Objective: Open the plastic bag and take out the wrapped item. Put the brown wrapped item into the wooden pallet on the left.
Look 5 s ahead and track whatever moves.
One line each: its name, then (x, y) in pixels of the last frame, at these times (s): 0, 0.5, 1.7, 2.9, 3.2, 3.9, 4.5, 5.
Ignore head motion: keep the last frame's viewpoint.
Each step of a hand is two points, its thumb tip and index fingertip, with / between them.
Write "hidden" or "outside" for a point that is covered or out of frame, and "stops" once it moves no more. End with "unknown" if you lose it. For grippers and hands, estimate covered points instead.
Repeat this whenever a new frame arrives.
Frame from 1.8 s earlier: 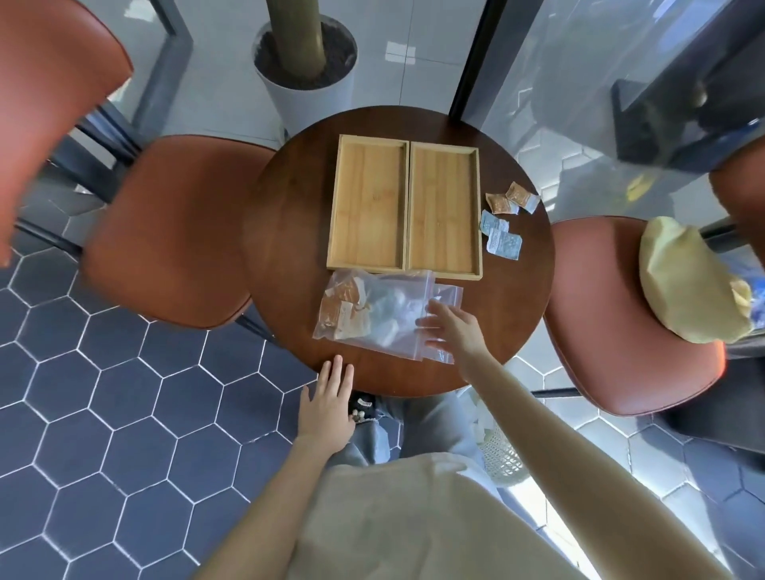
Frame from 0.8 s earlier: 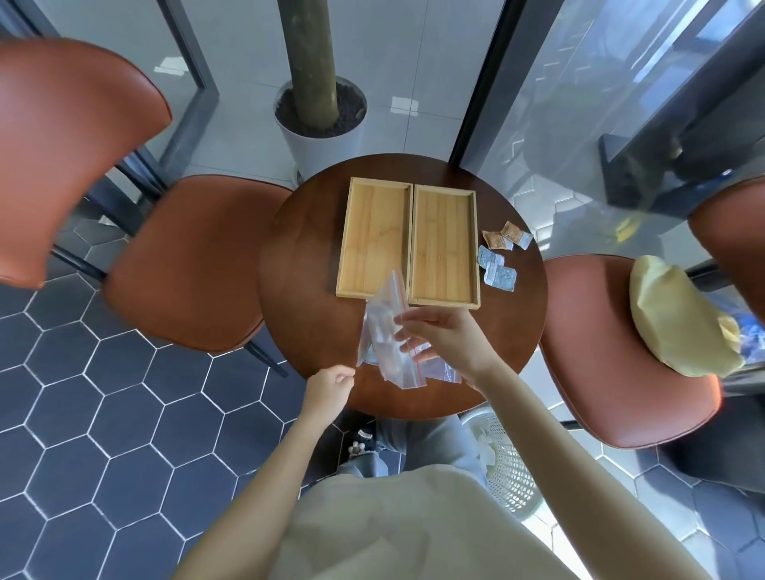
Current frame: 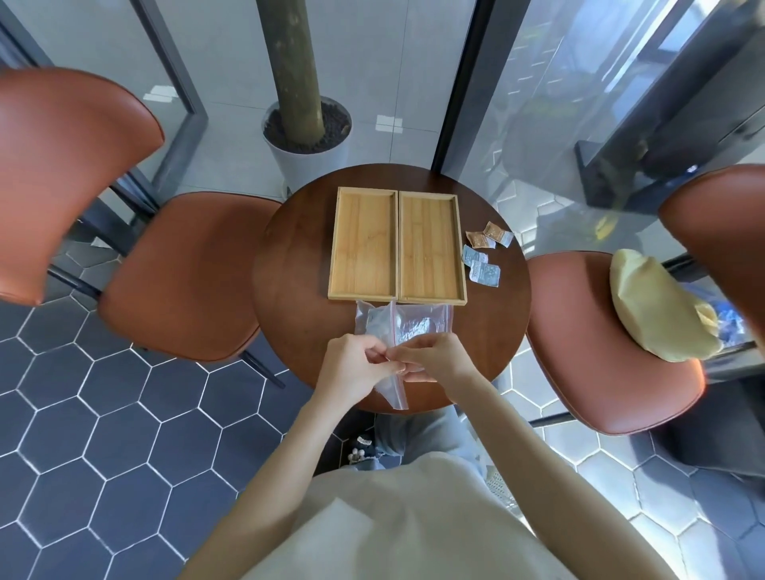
clear zip bag for brown packets: (385, 356) (385, 362) (392, 351) (401, 258) (391, 246) (377, 207) (380, 227) (374, 300)
left hand: (404, 366)/(394, 357) (390, 365)/(392, 363) (367, 333)/(367, 333) (351, 236)/(351, 238) (353, 233)/(343, 230) (358, 304)/(335, 284) (329, 277)/(336, 282) (327, 300)/(327, 294)
right hand: (386, 355)/(392, 356) (393, 358)/(403, 362) (434, 329)/(421, 333) (427, 298)/(423, 299) (411, 274)/(410, 278) (382, 216)/(379, 220) (411, 238)/(407, 237) (427, 304)/(421, 304)

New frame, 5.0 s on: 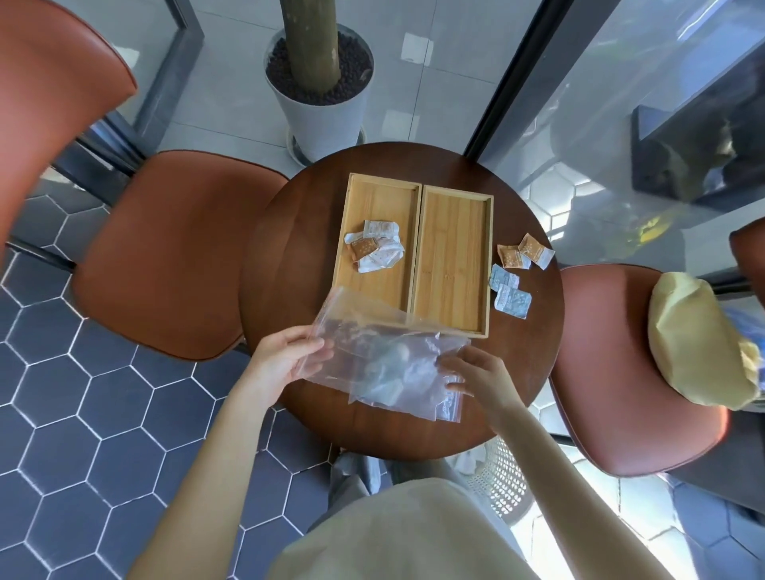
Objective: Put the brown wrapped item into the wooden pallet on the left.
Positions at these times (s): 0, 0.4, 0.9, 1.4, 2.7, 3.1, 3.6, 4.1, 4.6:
clear zip bag for brown packets: (380, 353) (336, 365) (303, 365) (304, 368) (297, 367) stops
clear zip bag for blue packets: (405, 373) (405, 373) (405, 373) (405, 373) (401, 397) (399, 418) (402, 416) stops
left hand: (324, 340)/(325, 329) (281, 368)/(282, 355) (253, 373)/(244, 365) (351, 395)/(335, 357) (358, 385)/(354, 358) (413, 400)/(409, 401) (405, 404)/(416, 415) (371, 395)/(367, 408) (367, 394)/(370, 378)
right hand: (443, 362)/(436, 362) (406, 348)/(394, 357) (342, 396)/(351, 396) (420, 385)/(425, 369) (416, 399)/(412, 393) (408, 404)/(405, 410) (418, 413)/(412, 412) (475, 411)/(464, 394) (457, 407)/(447, 393)

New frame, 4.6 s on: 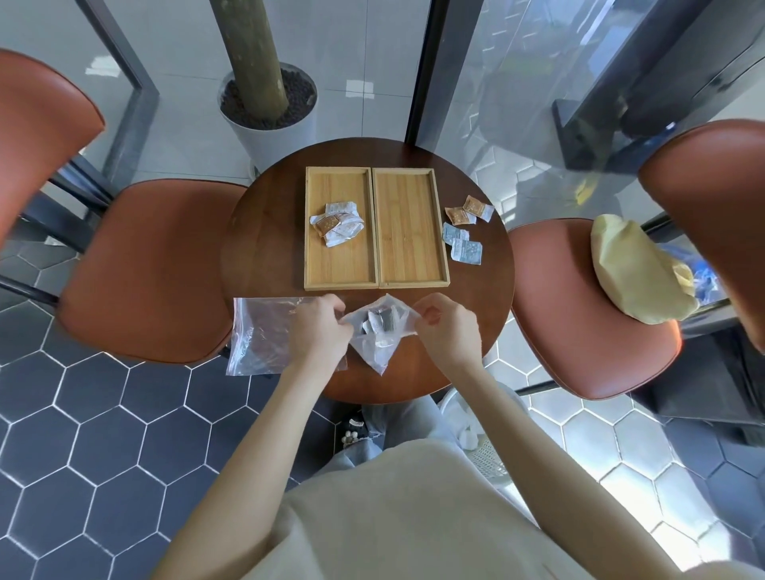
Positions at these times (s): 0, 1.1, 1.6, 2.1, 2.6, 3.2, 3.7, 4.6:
clear zip bag for blue packets: (381, 331) (412, 287) (437, 245) (423, 200) (427, 171) (420, 211) (381, 298) (281, 321)
left hand: (344, 320)/(345, 308) (398, 237)/(405, 239) (384, 209)/(386, 216) (379, 297)/(362, 269) (379, 317)/(360, 275) (354, 264)/(370, 275) (338, 330)/(337, 317) (243, 344)/(222, 332)
right hand: (424, 318)/(414, 310) (426, 331)/(416, 327) (445, 306)/(447, 303) (438, 245)/(440, 239) (435, 199)/(440, 198) (461, 244)/(461, 234) (442, 292)/(427, 291) (332, 341)/(341, 337)

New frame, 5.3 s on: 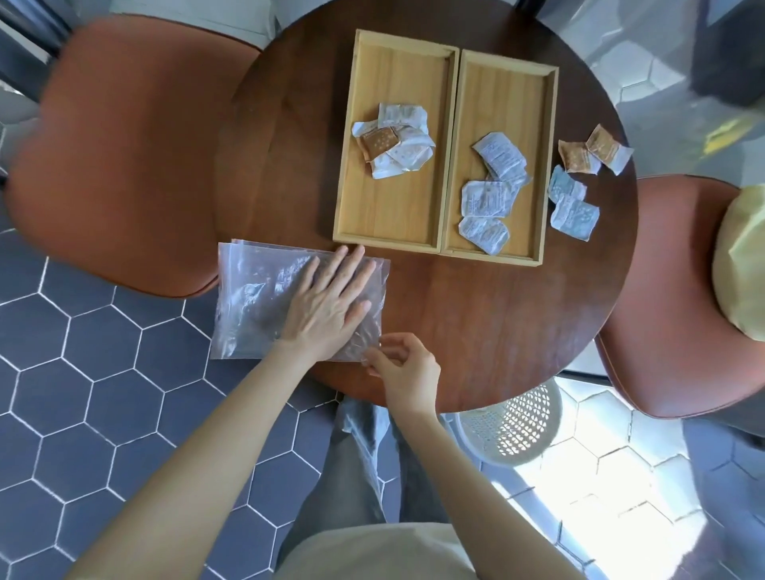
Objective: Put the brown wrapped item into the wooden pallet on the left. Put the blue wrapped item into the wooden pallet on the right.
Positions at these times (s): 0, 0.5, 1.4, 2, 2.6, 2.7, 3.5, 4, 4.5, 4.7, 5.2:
brown wrapped packet: (578, 157) (578, 157) (578, 157) (584, 161) (586, 146) (567, 150) (381, 195) (387, 193) stops
brown wrapped packet: (608, 149) (608, 149) (608, 149) (605, 155) (616, 131) (607, 114) (410, 191) (417, 175) stops
brown wrapped packet: (378, 142) (378, 142) (378, 142) (378, 142) (378, 142) (378, 142) (378, 142) (381, 134) (381, 89) (382, 76) (382, 76)
brown wrapped packet: (403, 117) (403, 117) (403, 117) (403, 117) (403, 117) (403, 117) (403, 117) (401, 113) (434, 93) (426, 104) (427, 91)
left hand: (366, 299)/(369, 259) (368, 305)/(371, 262) (584, 142)/(575, 140) (570, 165)/(569, 137) (573, 155)/(569, 148) (548, 160)/(548, 151) (372, 195)/(366, 174) (389, 164)/(372, 135) (391, 120)/(377, 99) (393, 159)/(385, 134) (392, 174)/(384, 136)
right hand: (369, 353)/(377, 345) (389, 390)/(375, 366) (621, 186)/(607, 184) (606, 184)/(614, 162) (637, 132)/(618, 141) (629, 124)/(609, 132) (416, 234)/(415, 199) (416, 145)/(403, 100) (449, 83)/(442, 82) (443, 90)/(448, 85) (403, 185)/(407, 144)

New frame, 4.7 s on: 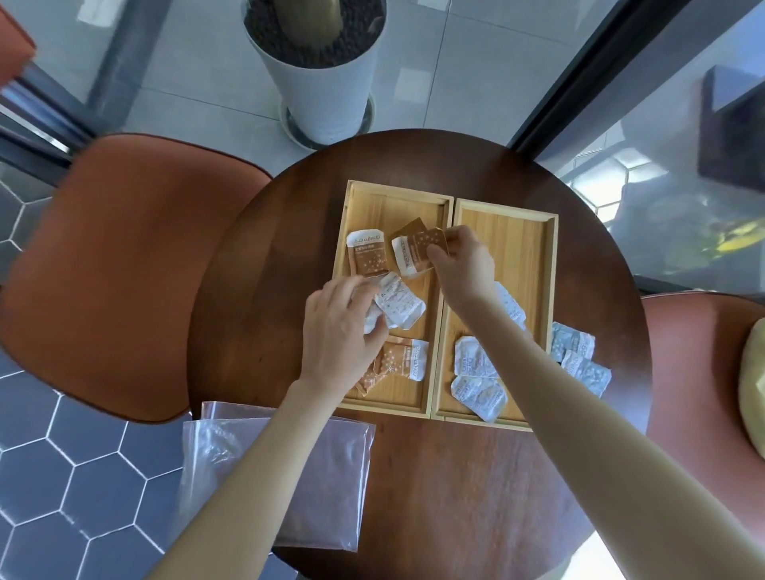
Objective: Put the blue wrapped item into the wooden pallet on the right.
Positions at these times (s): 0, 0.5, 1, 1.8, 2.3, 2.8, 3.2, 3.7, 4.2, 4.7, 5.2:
brown wrapped packet: (403, 356) (403, 356) (403, 356) (403, 356) (403, 356) (403, 356) (397, 352) (395, 358) (376, 353) stops
blue wrapped packet: (573, 342) (573, 342) (573, 342) (573, 342) (573, 342) (573, 342) (573, 342) (573, 342) (573, 342) (582, 346) (604, 323)
blue wrapped packet: (587, 374) (587, 374) (587, 374) (587, 374) (587, 374) (587, 374) (587, 374) (587, 374) (587, 374) (579, 378) (603, 351)
brown wrapped packet: (400, 301) (391, 292) (400, 276) (403, 292) (404, 284) (410, 295) stops
brown wrapped packet: (374, 313) (374, 307) (371, 302) (365, 297) (349, 285) (380, 292) (369, 287) stops
left hand: (380, 317)/(372, 290) (379, 329)/(372, 291) (372, 334)/(362, 298) (372, 314)/(364, 282) (394, 317)/(378, 276) (377, 301)/(379, 262) (375, 335)/(358, 293) (375, 328)/(362, 302) (541, 347)/(541, 341) (561, 345)/(567, 316) (589, 321)/(588, 319)
right hand: (435, 245)/(441, 235) (391, 339)/(396, 295) (421, 280)/(414, 281) (420, 300)/(421, 280) (424, 299)/(413, 276) (442, 317)/(425, 291) (418, 372)/(420, 334) (417, 394)/(408, 363) (590, 379)/(573, 371) (578, 392)/(596, 365) (604, 360)/(599, 354)

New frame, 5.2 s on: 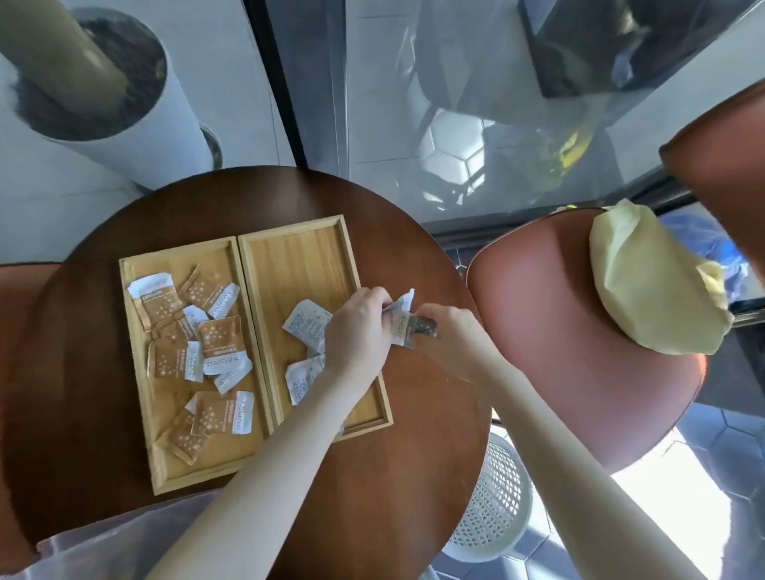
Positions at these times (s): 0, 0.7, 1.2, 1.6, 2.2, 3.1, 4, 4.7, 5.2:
blue wrapped packet: (399, 304) (277, 264) (272, 269) stops
blue wrapped packet: (414, 328) (314, 268) stops
blue wrapped packet: (308, 324) (308, 324) (315, 321) (307, 327) (292, 317) stops
blue wrapped packet: hidden (333, 338) (333, 338) (336, 333) (331, 303) (326, 313) stops
blue wrapped packet: (305, 378) (305, 378) (305, 378) (305, 378) (305, 378) (277, 372) (265, 379) stops
blue wrapped packet: (322, 413) (322, 413) (322, 413) (322, 413) (322, 413) (322, 413) (328, 406) (330, 417) (328, 386)
left hand: (387, 306)/(388, 304) (278, 297)/(257, 263) (299, 356)/(308, 316) (293, 348)/(298, 328) (281, 335)/(268, 306) (281, 375)/(279, 370) (315, 415)/(313, 396) (326, 422)/(313, 415) (318, 406)/(325, 381)
right hand: (418, 334)/(415, 330) (325, 268)/(331, 258) (344, 329)/(339, 316) (333, 343)/(342, 321) (338, 309)/(335, 293) (347, 368)/(349, 339) (354, 336)/(347, 360) (368, 364)/(357, 326) (366, 403)/(347, 360)

